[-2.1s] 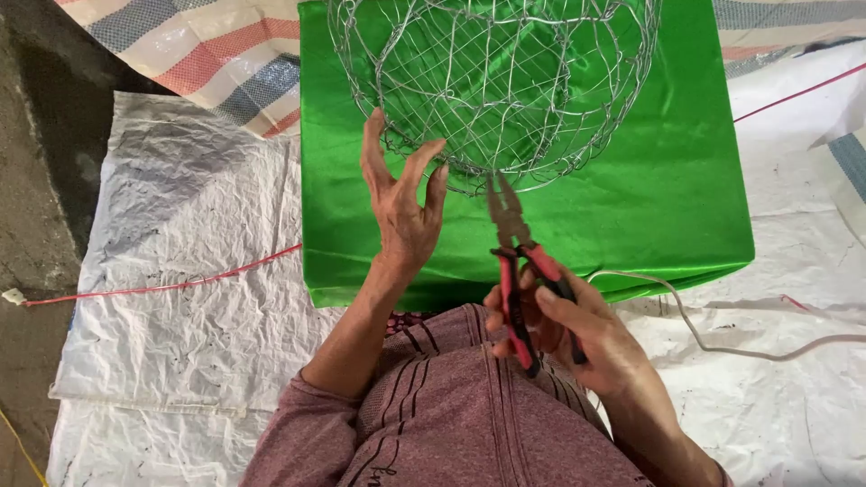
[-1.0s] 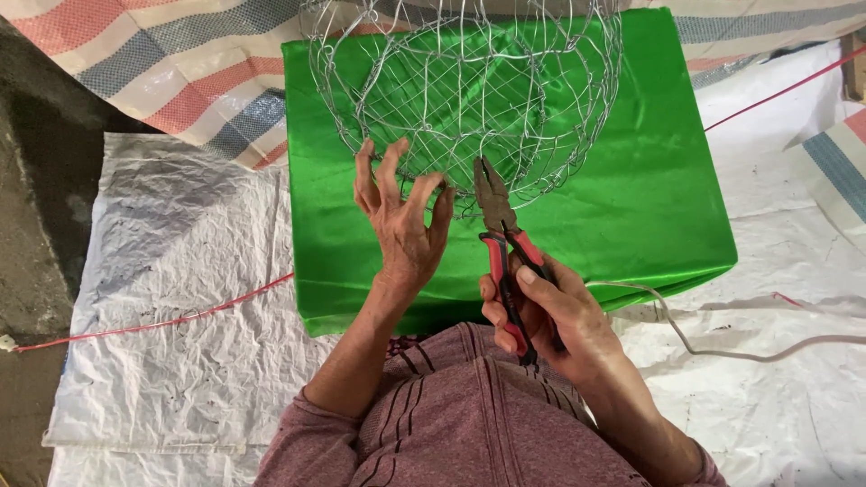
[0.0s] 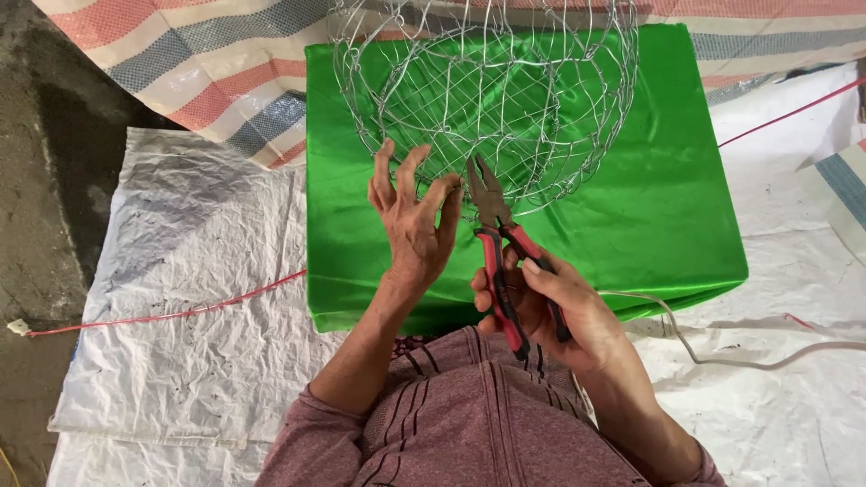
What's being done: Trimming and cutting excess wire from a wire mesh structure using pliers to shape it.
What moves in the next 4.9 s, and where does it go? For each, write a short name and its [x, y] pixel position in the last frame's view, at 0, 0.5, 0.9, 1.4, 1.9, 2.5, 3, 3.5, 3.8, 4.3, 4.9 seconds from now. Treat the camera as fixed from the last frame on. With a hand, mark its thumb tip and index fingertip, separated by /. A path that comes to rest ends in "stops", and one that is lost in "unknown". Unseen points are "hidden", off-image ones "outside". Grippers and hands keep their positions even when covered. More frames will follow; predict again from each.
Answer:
red and black pliers: [497, 227] [504, 223] [508, 217] [503, 231] [475, 244] [466, 219] [464, 218] [466, 215] [466, 217] [543, 256] [547, 242]
wire mesh basket: [484, 89] [487, 82] [489, 77] [481, 94] [483, 84] [483, 79] [483, 78] [485, 80] [491, 82] [488, 77] [500, 81]
left hand: [459, 186]/[459, 187] [461, 185]/[460, 187] [459, 187]/[459, 189] [458, 193]/[455, 189] [414, 181]/[417, 164] [423, 175]/[429, 170] [423, 175]/[429, 174] [427, 175]/[431, 178] [430, 173]/[434, 177] [432, 187]/[425, 170] [504, 187]/[495, 173]
right hand: [534, 261]/[509, 259] [546, 252]/[518, 257] [547, 239]/[522, 242] [550, 258]/[524, 268] [512, 276]/[491, 276] [505, 252]/[482, 252] [499, 250]/[475, 252] [493, 247]/[474, 252] [501, 247]/[477, 253] [572, 302]/[542, 295] [580, 283]/[544, 269]

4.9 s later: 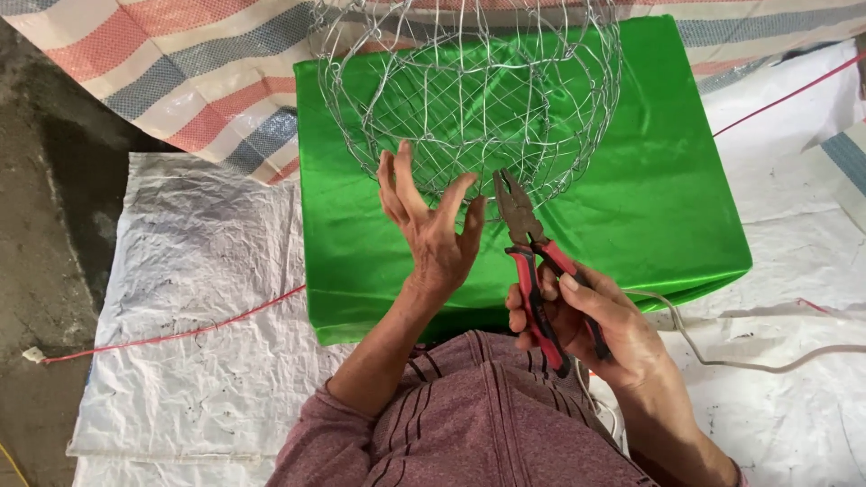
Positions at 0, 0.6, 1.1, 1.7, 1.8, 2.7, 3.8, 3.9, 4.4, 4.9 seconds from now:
red and black pliers: [528, 245] [571, 251] [573, 244] [594, 239] [590, 239] [570, 233] [559, 228] stops
left hand: [483, 193]/[474, 179] [504, 212]/[497, 194] [510, 205]/[497, 184] [430, 179]/[412, 154] [449, 170]/[438, 147] [585, 145]/[565, 120] [580, 140]/[562, 115] [582, 136]/[562, 116] stops
right hand: [563, 284]/[528, 271] [594, 295]/[566, 277] [605, 285]/[583, 288] [614, 282]/[595, 283] [610, 286]/[592, 282] [557, 277]/[553, 266] [539, 260]/[546, 242] [537, 259]/[547, 242] [540, 257]/[547, 239] [542, 251]/[549, 232]

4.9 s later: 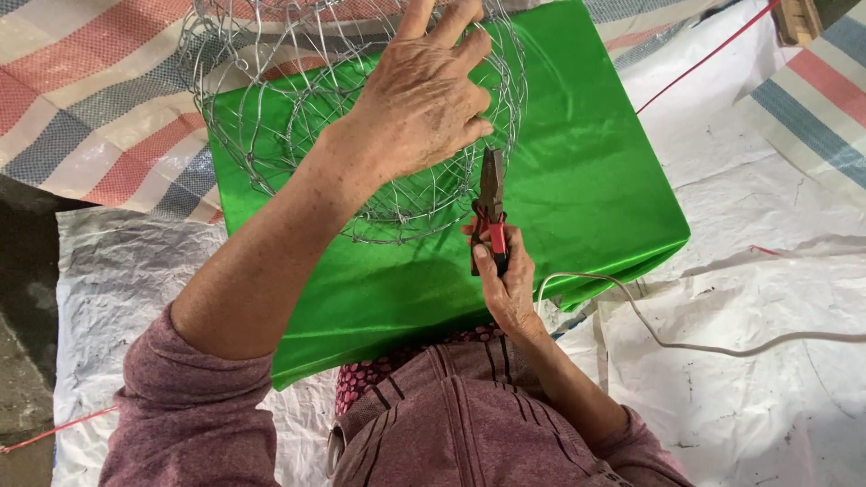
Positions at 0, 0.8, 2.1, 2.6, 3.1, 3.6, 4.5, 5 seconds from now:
left hand: [487, 126]/[466, 109] [490, 129]/[462, 106] [492, 126]/[454, 112] [494, 141]/[453, 108] [499, 141]/[454, 101] [499, 138]/[457, 102] [489, 127]/[463, 102] [490, 113]/[463, 94]

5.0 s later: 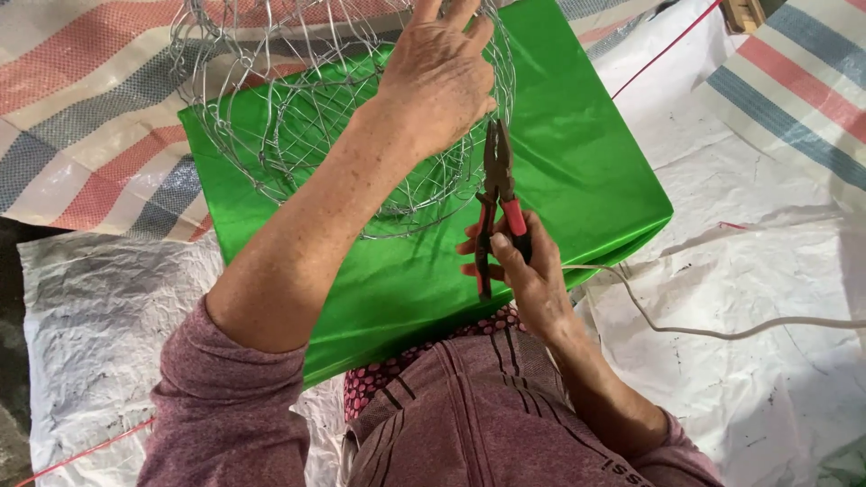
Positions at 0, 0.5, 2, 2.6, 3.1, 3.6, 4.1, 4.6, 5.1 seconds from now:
red and black pliers: [498, 198] [495, 200] [512, 189] [534, 214] [503, 211] [499, 205] [496, 202] [498, 203] [505, 211]
left hand: [491, 104]/[463, 87] [493, 109]/[466, 86] [487, 97]/[473, 88] [461, 66]/[436, 67] [480, 120]/[461, 98] [482, 123]/[457, 91] stops
right hand: [496, 239]/[492, 217] [484, 240]/[487, 228] [505, 229]/[510, 223] [531, 260]/[524, 226] [503, 249]/[494, 219] [501, 242]/[490, 212] [492, 239]/[486, 224] [493, 241]/[489, 225] [507, 249]/[494, 221]

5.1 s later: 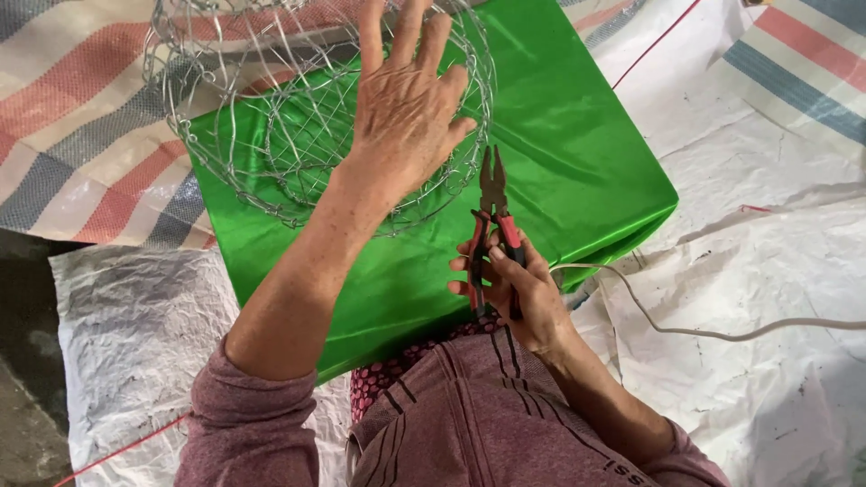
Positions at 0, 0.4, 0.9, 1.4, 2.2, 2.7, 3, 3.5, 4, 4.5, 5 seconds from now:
red and black pliers: [492, 214] [487, 206] [483, 205] [478, 200] [473, 200] [473, 204] [472, 205] [505, 233] [483, 250] [454, 274] [410, 268]
wire mesh basket: [322, 87] [325, 85] [317, 90] [318, 90] [315, 94] [318, 96] [321, 97] [311, 114] stops
left hand: [469, 125]/[441, 92] [468, 126]/[442, 92] [464, 126]/[437, 95] [468, 122]/[442, 88] [473, 123]/[453, 83] [470, 121]/[451, 94] [476, 117]/[457, 82] [455, 102]/[429, 62] [281, 244]/[240, 230] [306, 249]/[262, 231] [272, 213]/[214, 197]
right hand: [496, 252]/[483, 224] [493, 242]/[477, 219] [485, 235]/[474, 227] [485, 235]/[466, 215] [469, 229]/[460, 224] [462, 237]/[461, 225] [458, 238]/[458, 231] [507, 263]/[493, 246] [491, 287]/[485, 280] [467, 317]/[460, 303] [436, 315]/[418, 298]

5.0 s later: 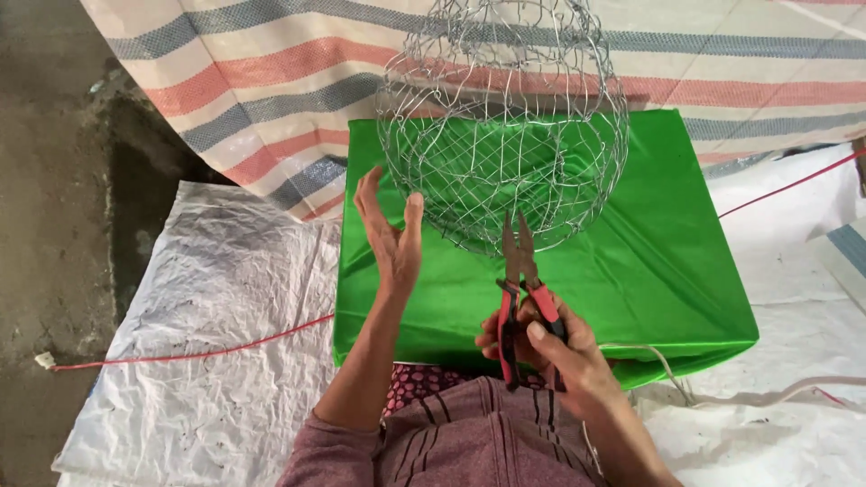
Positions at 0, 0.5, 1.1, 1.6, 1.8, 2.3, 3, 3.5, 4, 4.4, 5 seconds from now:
red and black pliers: [521, 284] [488, 237] [477, 217] [502, 209] [497, 203] [490, 196] [493, 197] [497, 208] [533, 219] [543, 205] [535, 201]
left hand: [418, 198]/[379, 168] [401, 183]/[379, 157] [421, 182]/[431, 180] [427, 177]/[443, 183] [428, 175]/[443, 185] [424, 172]/[436, 196] [424, 173]/[433, 192] [393, 151]/[387, 137] [399, 139]/[395, 118] [474, 73]/[468, 35] [496, 80]/[478, 39]
right hand: [529, 333]/[517, 312] [512, 278]/[497, 274] [493, 257]/[481, 252] [526, 247]/[528, 236] [518, 238]/[522, 228] [520, 228]/[523, 221] [522, 226]/[523, 217] [528, 240]/[524, 234] [543, 272]/[528, 259] [554, 248]/[523, 230] [539, 243]/[523, 215]

